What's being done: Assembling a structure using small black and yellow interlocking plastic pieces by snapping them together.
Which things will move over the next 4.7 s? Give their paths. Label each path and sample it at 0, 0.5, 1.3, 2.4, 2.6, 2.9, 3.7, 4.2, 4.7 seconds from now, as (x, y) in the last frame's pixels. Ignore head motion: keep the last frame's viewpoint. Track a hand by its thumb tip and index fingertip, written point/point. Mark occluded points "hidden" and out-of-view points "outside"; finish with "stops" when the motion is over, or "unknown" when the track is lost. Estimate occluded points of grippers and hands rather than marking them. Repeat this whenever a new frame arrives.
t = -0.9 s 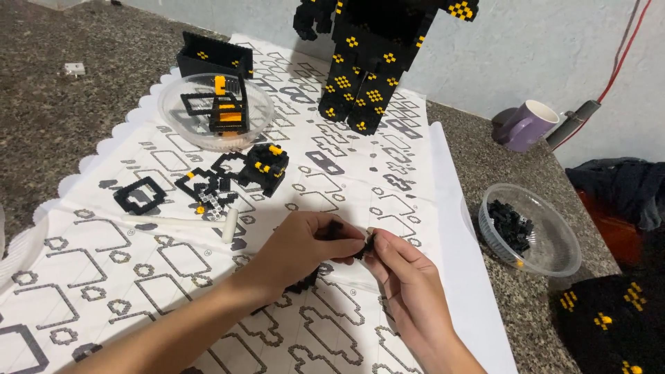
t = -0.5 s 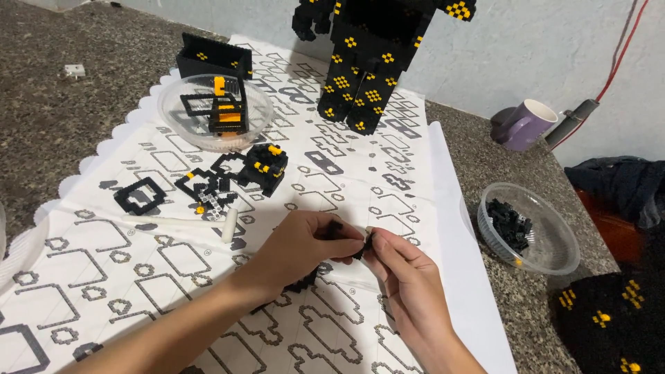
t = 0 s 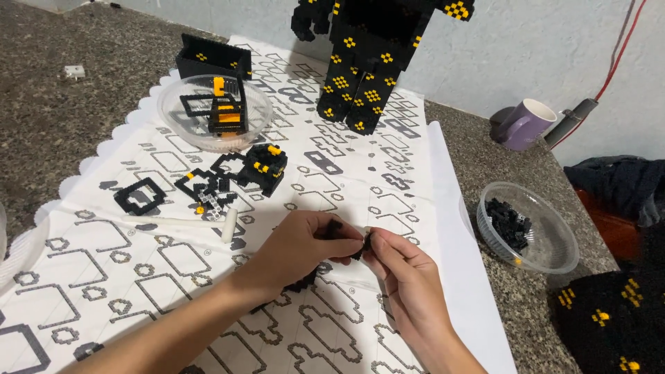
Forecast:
curved black brick strip: (351, 239) (350, 238) (350, 237) (336, 239) (335, 240) (338, 242) (342, 245) (330, 238) (334, 245)
small white mallet: (221, 224) (221, 224) (221, 224) (229, 233) (274, 195) (347, 227) (353, 231) (337, 202) (333, 221)
left hand: (360, 246)/(361, 240) (358, 245)/(359, 242) (360, 246)/(361, 243) (206, 222)/(225, 240) (263, 202)/(247, 217) (346, 222)/(339, 236) (352, 229)/(338, 249) (332, 202)/(335, 216) (326, 223)/(327, 236)
right hand: (378, 242)/(370, 232) (376, 243)/(373, 231) (377, 243)/(375, 226) (361, 249)/(356, 230) (366, 252)/(355, 229) (367, 251)/(357, 226) (369, 251)/(358, 224) (352, 257)/(350, 222) (353, 255)/(352, 227)

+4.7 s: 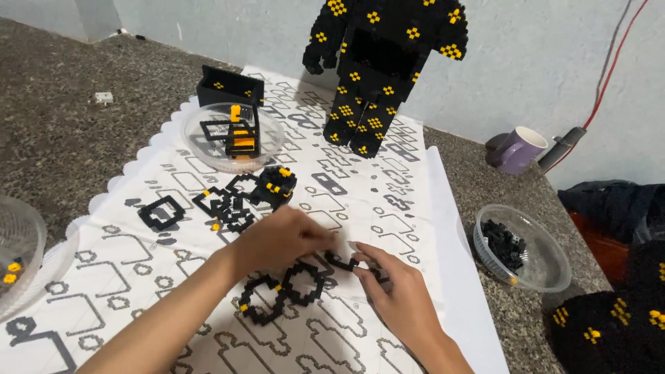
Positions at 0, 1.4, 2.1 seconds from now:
small white mallet: (341, 240) (332, 250) (339, 237)
left hand: (334, 242)/(334, 255) (325, 251)/(329, 255) (336, 232)/(336, 241)

